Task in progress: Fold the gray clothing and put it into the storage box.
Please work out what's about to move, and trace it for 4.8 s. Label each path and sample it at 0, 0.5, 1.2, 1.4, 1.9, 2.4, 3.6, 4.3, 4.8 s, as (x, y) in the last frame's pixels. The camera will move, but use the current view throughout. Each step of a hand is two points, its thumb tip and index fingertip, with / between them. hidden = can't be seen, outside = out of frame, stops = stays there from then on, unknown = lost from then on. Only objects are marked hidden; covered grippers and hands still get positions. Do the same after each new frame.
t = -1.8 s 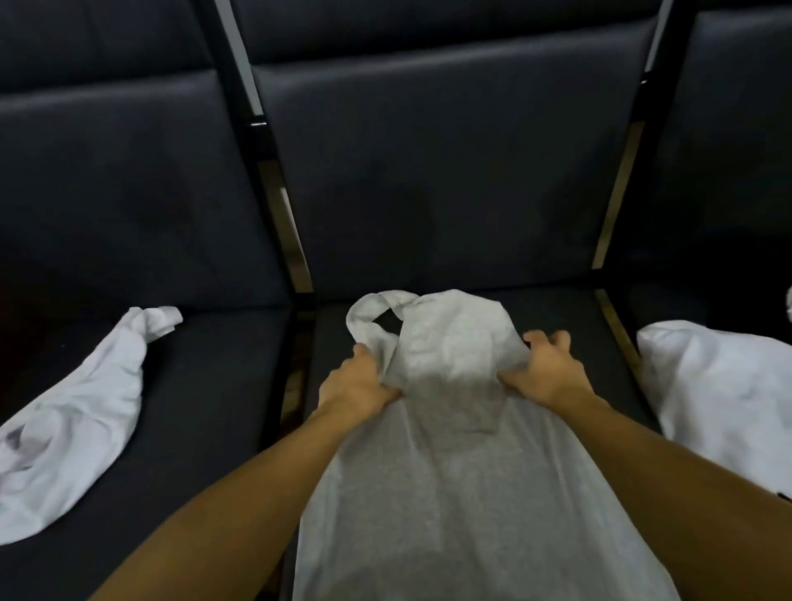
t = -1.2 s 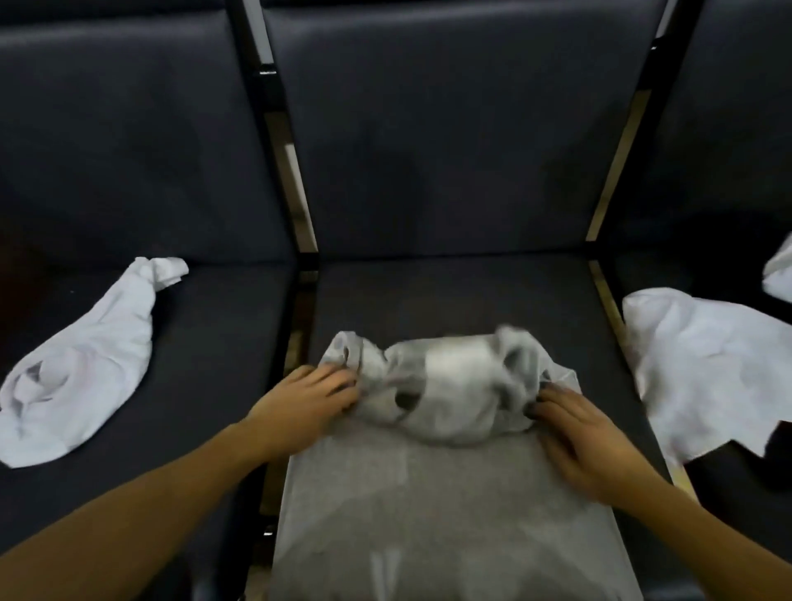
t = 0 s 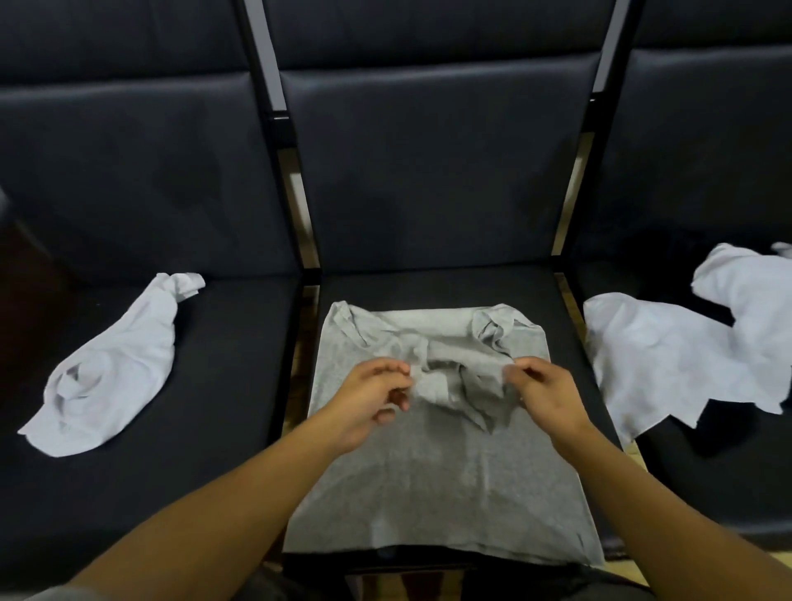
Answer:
gray tank top: (439, 434) (442, 445) (441, 439) (441, 439) (440, 437) (436, 430) (452, 379) (419, 379) (417, 383)
left hand: (410, 381)/(412, 375) (359, 483)/(400, 483) (383, 355)/(374, 329) (387, 355)/(373, 321) (340, 352)/(310, 349) (394, 323)/(389, 319) (405, 400)/(389, 372) (346, 409)/(315, 385) (345, 405)/(340, 409)
right hand: (504, 372)/(502, 382) (523, 445)/(519, 460) (492, 351)/(513, 349) (503, 330)/(512, 329) (512, 391)/(514, 350) (465, 463)/(461, 416) (517, 432)/(488, 393) (454, 452)/(455, 441) (481, 413)/(484, 425)

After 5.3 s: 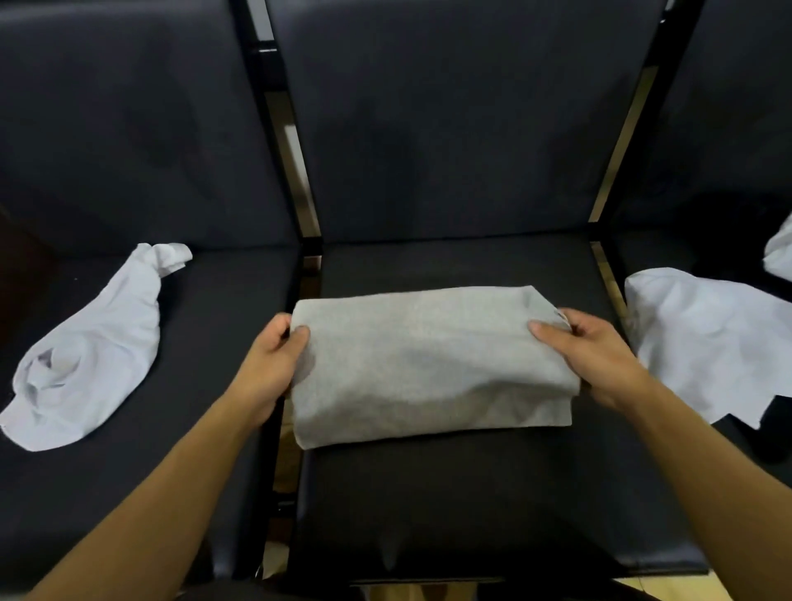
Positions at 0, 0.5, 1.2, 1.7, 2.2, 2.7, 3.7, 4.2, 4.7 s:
gray tank top: (431, 363) (435, 368) (433, 371) (430, 367) (360, 364) (395, 355) (431, 360) (418, 329) outside
left hand: (306, 327)/(310, 340) (332, 316)/(323, 306) (433, 406)/(404, 338) (446, 442)/(408, 365) (445, 441)/(406, 397) (445, 455)/(428, 400) (392, 359)/(402, 335) (347, 379)/(348, 281) outside
right hand: (528, 330)/(528, 333) (546, 306)/(555, 306) (494, 369)/(520, 325) (511, 375)/(518, 339) (344, 303)/(318, 293) (397, 357)/(393, 325) (459, 358)/(449, 348) (475, 372)/(464, 280) outside/(330, 568)

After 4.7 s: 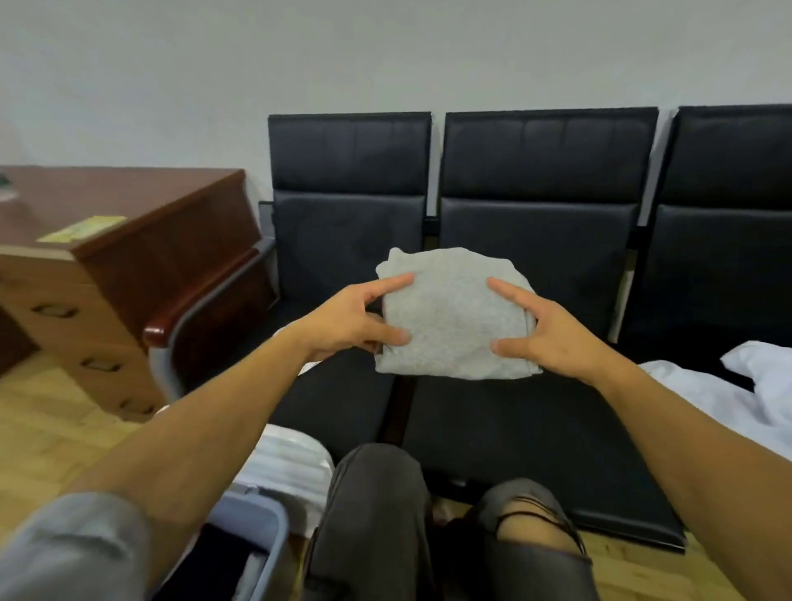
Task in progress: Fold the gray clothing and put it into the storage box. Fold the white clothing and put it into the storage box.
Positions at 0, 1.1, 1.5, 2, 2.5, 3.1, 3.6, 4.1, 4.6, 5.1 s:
gray tank top: (454, 315) (163, 577) (171, 575) (162, 509) hidden hidden hidden hidden hidden hidden
white tank top: (308, 367) (308, 367) (308, 367) (308, 367) (311, 337) (323, 296) (537, 274) (533, 288) (535, 278) (520, 255)
left hand: (407, 342)/(414, 278) outside/(121, 585) (149, 593)/(135, 597) (197, 375)/(204, 376) (292, 359)/(291, 352) (335, 258)/(344, 226) (518, 122)/(527, 125) (601, 162)/(579, 176) (493, 210)/(487, 205) (469, 182)/(469, 177)
right hand: (490, 345)/(488, 277) (204, 538)/(163, 527) (169, 525)/(156, 517) (191, 361)/(179, 360) (312, 364)/(312, 346) (334, 246)/(324, 248) (551, 121)/(531, 142) (588, 211)/(586, 226) (620, 180)/(611, 190) (595, 193)/(586, 210)

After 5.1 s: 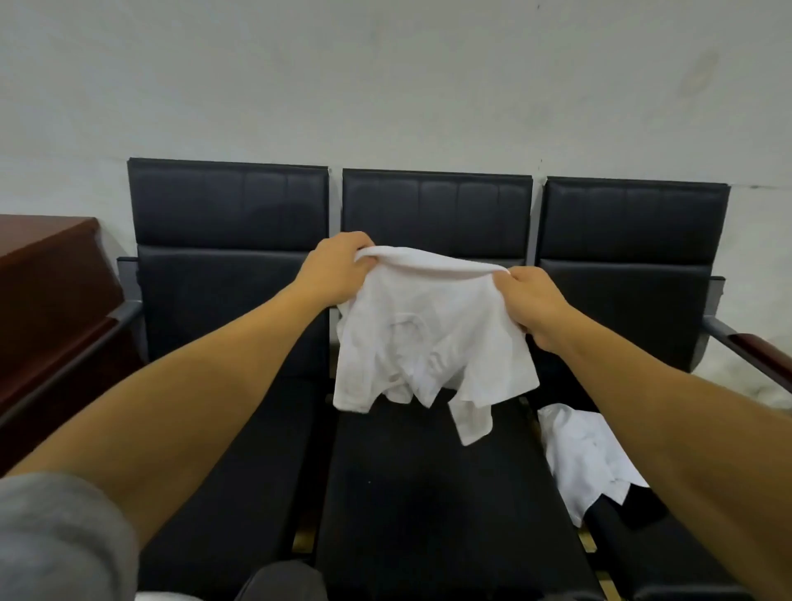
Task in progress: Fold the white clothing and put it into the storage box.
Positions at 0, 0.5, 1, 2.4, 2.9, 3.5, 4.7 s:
white tank top: (433, 332) (469, 364) (447, 377) (477, 454) (428, 391) (461, 445) (434, 522)
left hand: (373, 260)/(374, 253) (460, 304)/(464, 297) (457, 292)/(455, 296) (456, 316)/(457, 333) (374, 262)/(397, 263) (440, 294)/(441, 290) (380, 470)/(369, 458)
right hand: (500, 276)/(493, 294) (440, 264)/(443, 249) (482, 337)/(489, 335) (480, 337)/(487, 323) (561, 368)/(552, 365) (505, 316)/(500, 318) (487, 502)/(490, 497)

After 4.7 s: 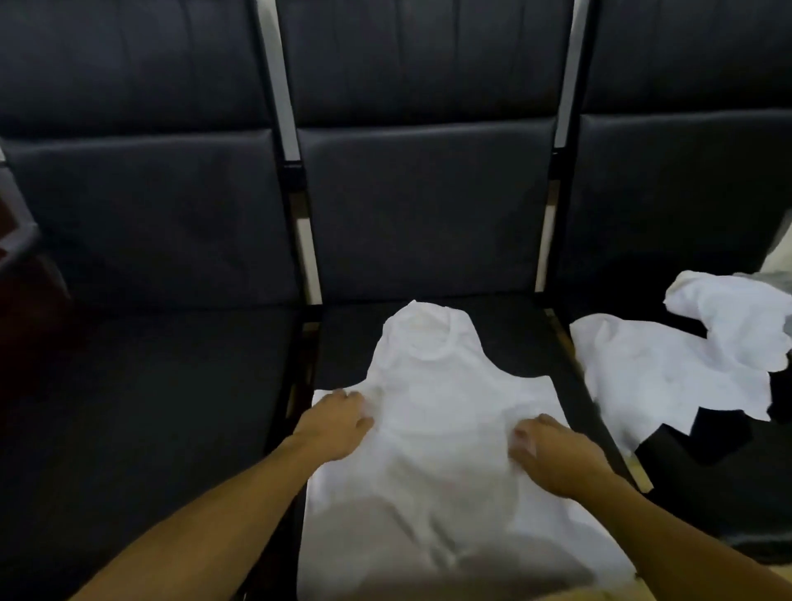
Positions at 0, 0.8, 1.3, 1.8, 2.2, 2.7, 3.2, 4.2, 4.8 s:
white tank top: (443, 459) (424, 426) (421, 263) (419, 391) (426, 395) (465, 377) (453, 392) (430, 423) (433, 395)
left hand: (369, 414)/(356, 399) (341, 330)/(342, 334) (279, 216)/(284, 219) (341, 460)/(308, 435) (327, 447)/(312, 451) (470, 388)/(471, 388) (420, 464)/(403, 444) (291, 496)/(311, 487) (333, 358)/(306, 350)
right hand: (510, 444)/(513, 436) (495, 332)/(500, 337) (590, 226)/(604, 235) (508, 462)/(502, 432) (463, 485)/(458, 448) (456, 440)/(470, 460) (493, 432)/(500, 425) (513, 425)/(527, 440) (515, 370)/(531, 360)

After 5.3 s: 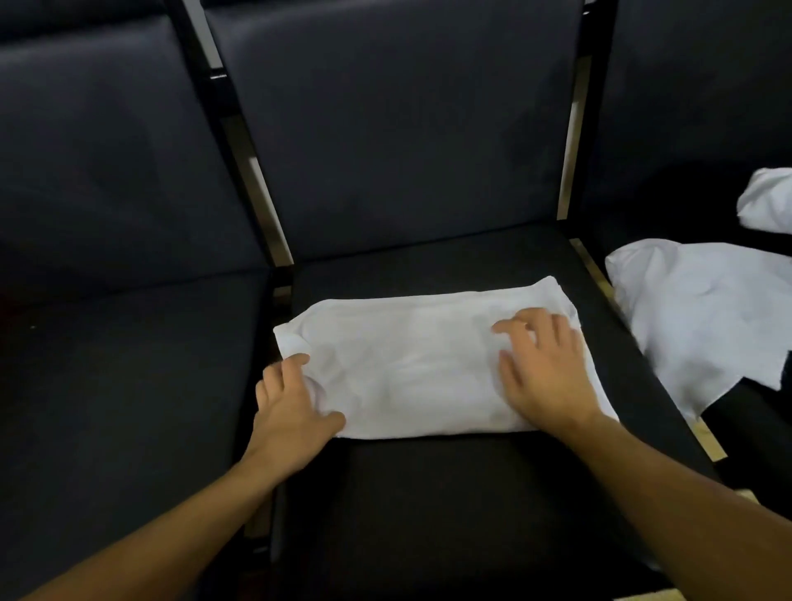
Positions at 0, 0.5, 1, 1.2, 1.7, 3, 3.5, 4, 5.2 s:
white tank top: (433, 366) (441, 360) (441, 377) (438, 377) (441, 376) (392, 345) (430, 371) (426, 350) (455, 300)
left hand: (341, 417)/(306, 356) (274, 387)/(278, 386) (276, 411)/(278, 415) (334, 387)/(319, 359) (354, 369)/(326, 313) (459, 430)/(446, 418) (395, 366)/(405, 359) (370, 327)/(367, 313) (414, 294)/(424, 241)
right hand: (502, 353)/(499, 327) (472, 396)/(473, 357) (493, 403)/(488, 352) (540, 369)/(568, 324) (559, 367)/(593, 354) (408, 356)/(415, 342) (453, 341)/(473, 315) (466, 300)/(471, 278) (484, 295)/(486, 257)

